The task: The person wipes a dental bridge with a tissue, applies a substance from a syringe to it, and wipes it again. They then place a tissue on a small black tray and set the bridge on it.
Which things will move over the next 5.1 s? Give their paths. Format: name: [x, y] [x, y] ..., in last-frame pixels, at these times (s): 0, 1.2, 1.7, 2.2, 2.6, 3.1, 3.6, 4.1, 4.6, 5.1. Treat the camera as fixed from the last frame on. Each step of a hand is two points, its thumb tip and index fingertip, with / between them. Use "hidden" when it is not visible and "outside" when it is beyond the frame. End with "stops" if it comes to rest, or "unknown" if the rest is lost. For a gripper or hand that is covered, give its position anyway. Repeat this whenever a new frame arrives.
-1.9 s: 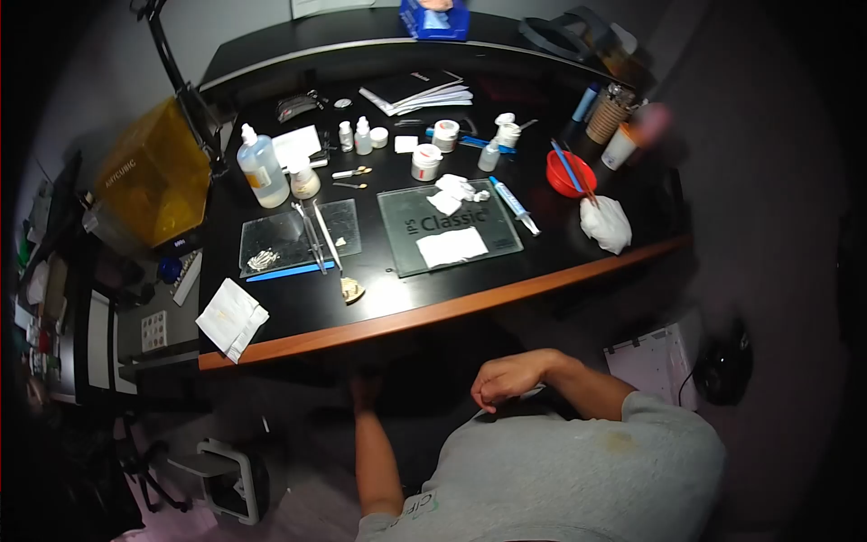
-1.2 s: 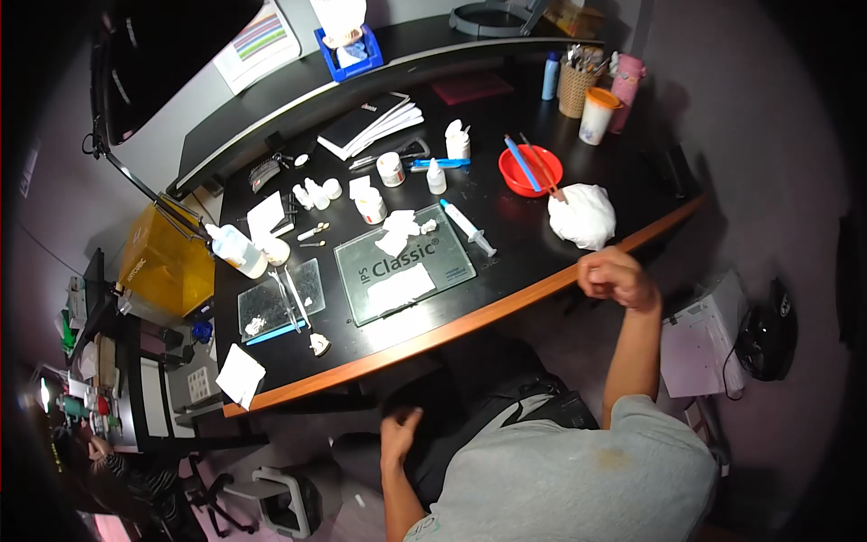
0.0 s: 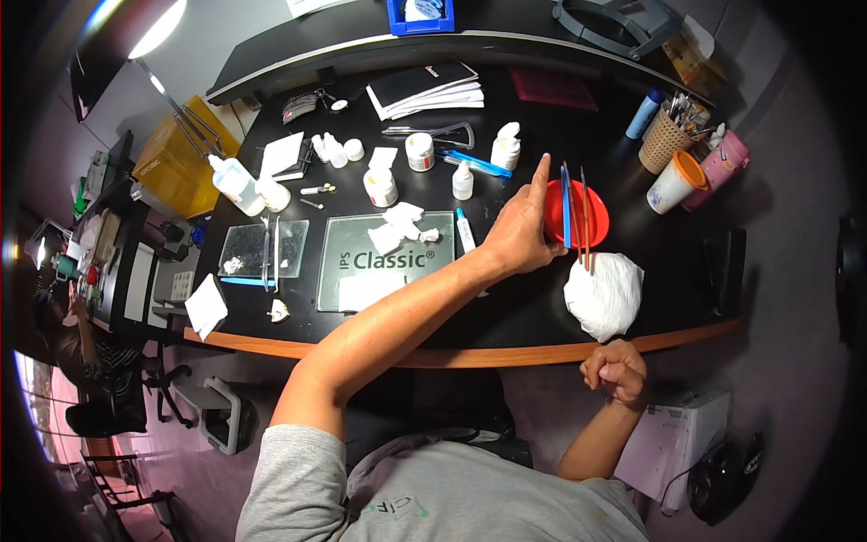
red bowl: [576, 215] [604, 173] stops
blue-handled spatula: [480, 164] [480, 164] [480, 164] [480, 164] [469, 160] [474, 160] [398, 150] [428, 150] stops
left hand: [561, 251]/[542, 155] [592, 204]/[568, 128] [447, 140]/[453, 129] [450, 161]/[461, 159] [434, 148]/[443, 143] [450, 152]/[452, 144] [429, 123]/[424, 114] [359, 330]/[358, 313] [345, 325]/[340, 340] [350, 315]/[345, 329]
right hand: [609, 375]/[595, 385] [601, 377]/[587, 389] [599, 376]/[587, 388] [599, 372]/[588, 386] [600, 373]/[587, 386] [599, 373]/[587, 385] [597, 371]/[586, 384] [653, 263]/[637, 277] [707, 52]/[716, 64] [716, 32]/[722, 39]

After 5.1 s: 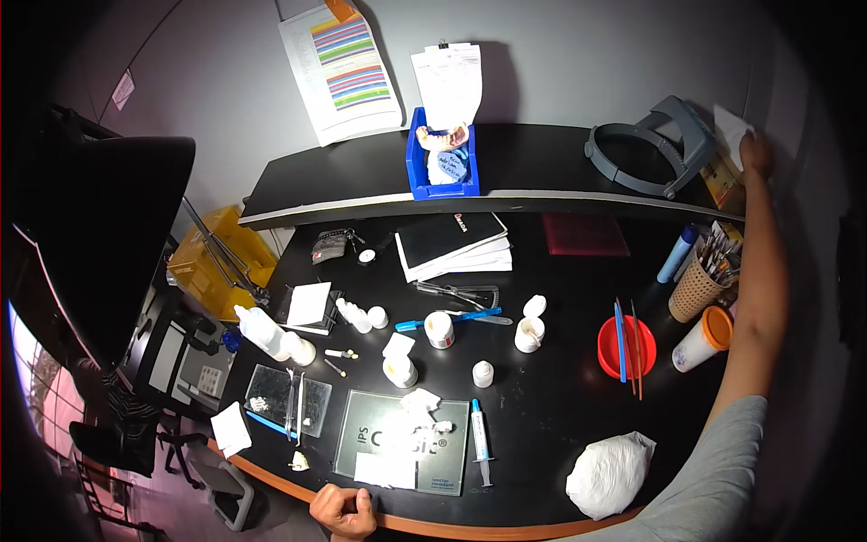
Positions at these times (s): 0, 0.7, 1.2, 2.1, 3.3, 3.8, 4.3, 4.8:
white wiping tissue: [732, 134] [739, 155] outside [399, 484] [390, 508] [394, 497] [379, 467] [408, 440]
left hand: [362, 489]/[357, 497] [357, 503]/[353, 511] [399, 483]/[464, 462] [431, 450]/[453, 440] [427, 456]/[441, 459] [421, 447]/[440, 445] [395, 433]/[413, 423] [428, 412]/[439, 409]
right hand: [745, 126]/[751, 131] [740, 76]/[726, 65] [371, 518]/[371, 510] [434, 469]/[427, 454] [424, 486]/[425, 459] [434, 460]/[427, 434] [410, 447]/[399, 402] [439, 426]/[430, 381]

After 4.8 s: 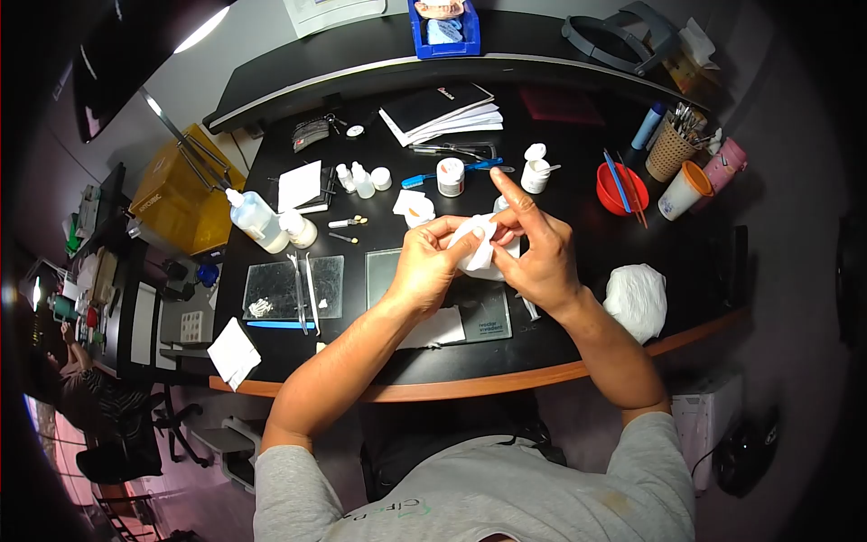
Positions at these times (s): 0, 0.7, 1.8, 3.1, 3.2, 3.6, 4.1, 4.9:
white wiping tissue: [477, 248] [460, 245] [417, 203] [354, 176] [357, 177] [373, 181] [382, 187] [443, 232]
IPS Classic glass slab: [440, 304] [440, 304] [440, 304] [421, 258] [421, 253] [426, 242] [421, 220] [421, 220]
left hand: [479, 230]/[484, 231] [456, 232]/[465, 219] [387, 198]/[394, 179] [325, 178]/[327, 159] [328, 178]/[330, 162] [344, 183]/[347, 165] [355, 185]/[358, 168] [437, 229]/[436, 214]
right hand: [492, 243]/[495, 172] [474, 250]/[474, 234] [488, 280]/[486, 234] [482, 295]/[460, 211] [483, 288]/[457, 200] [483, 267]/[451, 180] [499, 254]/[502, 219] [465, 234]/[465, 228]

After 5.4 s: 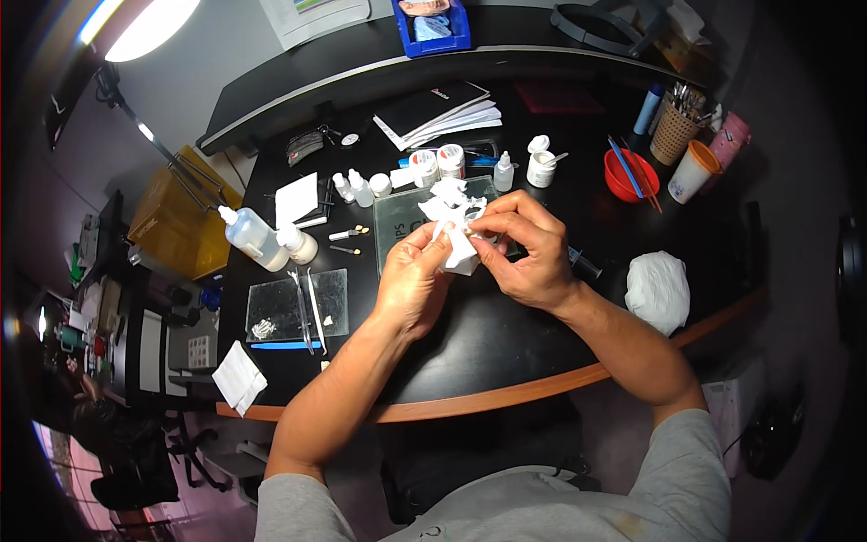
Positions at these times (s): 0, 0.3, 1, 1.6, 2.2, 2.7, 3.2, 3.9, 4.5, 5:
white wiping tissue: [458, 241] [457, 238] [462, 252] [456, 248] [459, 253] [464, 265] [464, 274] [463, 268] [465, 271] [474, 272]
left hand: [452, 233]/[459, 223] [448, 228]/[463, 220] [452, 232]/[466, 231] [436, 223]/[453, 216] [446, 223]/[458, 223] [449, 229]/[465, 228] [461, 238]/[466, 241] [443, 227]/[457, 229] [445, 235]/[455, 231] [449, 237]/[464, 234]
right hand: [475, 241]/[473, 228] [475, 240]/[476, 229] [476, 243]/[476, 234] [481, 228]/[478, 219] [477, 237]/[478, 233] [493, 231]/[482, 223] [478, 251]/[471, 235] stops

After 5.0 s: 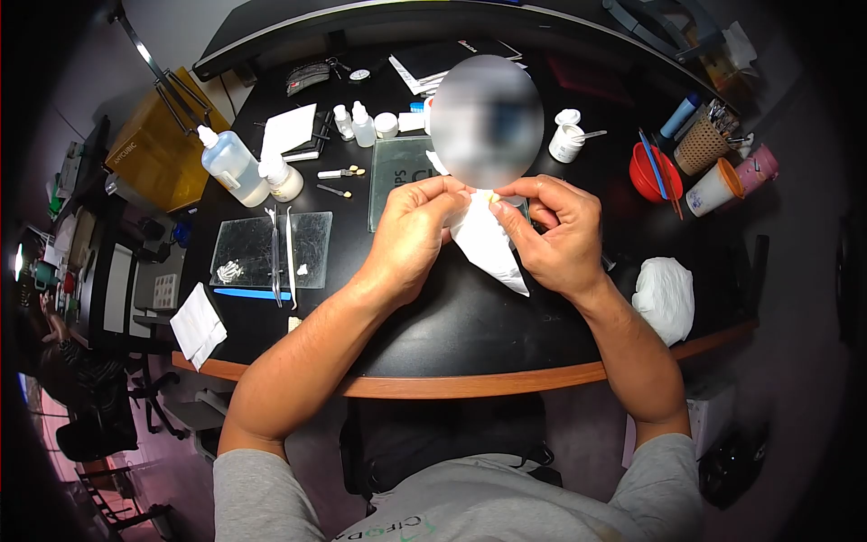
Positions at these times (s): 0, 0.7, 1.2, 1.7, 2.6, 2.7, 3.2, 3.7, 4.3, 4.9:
white wiping tissue: [486, 237] [488, 238] [487, 238] [488, 239] [489, 346] [489, 347] [485, 330] [492, 264] [504, 261] [477, 256]
ivory dental bridge: hidden hidden hidden hidden hidden hidden hidden [510, 209] [497, 213] [493, 208]
left hand: [465, 192]/[481, 192] [478, 193]/[485, 194] [481, 194]/[488, 195] [483, 196]/[488, 195] [498, 317]/[505, 312] [499, 316]/[505, 312] [493, 285]/[493, 283] [477, 221]/[480, 223] [488, 209]/[491, 213] [483, 192]/[489, 206]
right hand: [500, 208]/[502, 192] [497, 203]/[498, 190] [498, 205]/[498, 188] [498, 206]/[498, 189] [523, 208]/[518, 199] [523, 209]/[517, 199] [554, 213]/[552, 206] [507, 216]/[500, 188] [495, 224]/[505, 132] [498, 217]/[503, 154]

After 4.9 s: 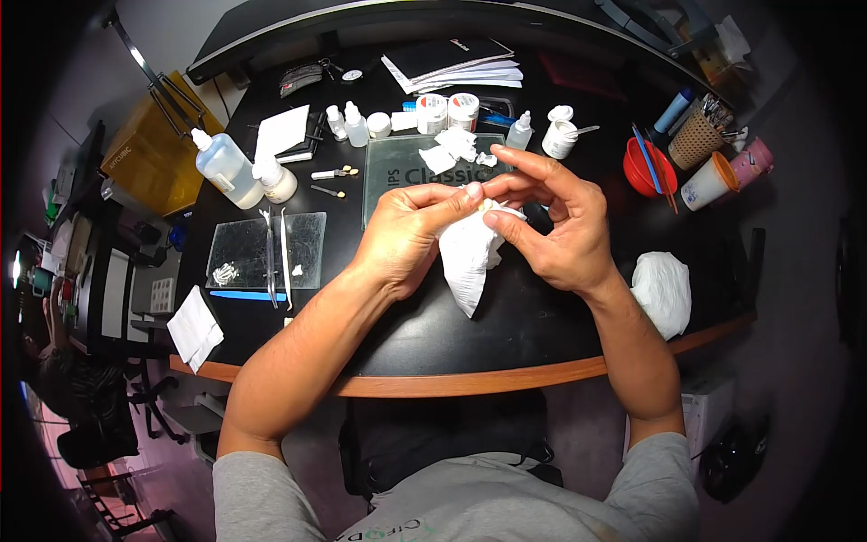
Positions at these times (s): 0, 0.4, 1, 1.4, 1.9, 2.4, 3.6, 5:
white wiping tissue: [470, 253] [472, 243] [478, 248] [483, 245] [482, 240] [484, 248] [484, 254] [498, 240]
left hand: [474, 189]/[482, 203] [464, 181]/[475, 195] [481, 200]/[486, 195] [485, 200]/[488, 192] [487, 205]/[490, 193] [490, 213]/[490, 196] [492, 212]/[489, 208] [485, 204]/[489, 178]
right hand: [491, 214]/[495, 151] [495, 207]/[497, 152] [496, 204]/[495, 159] [500, 202]/[499, 156] [502, 212]/[503, 185] [497, 199]/[495, 187] [500, 202]/[498, 187] [499, 202]/[504, 192]

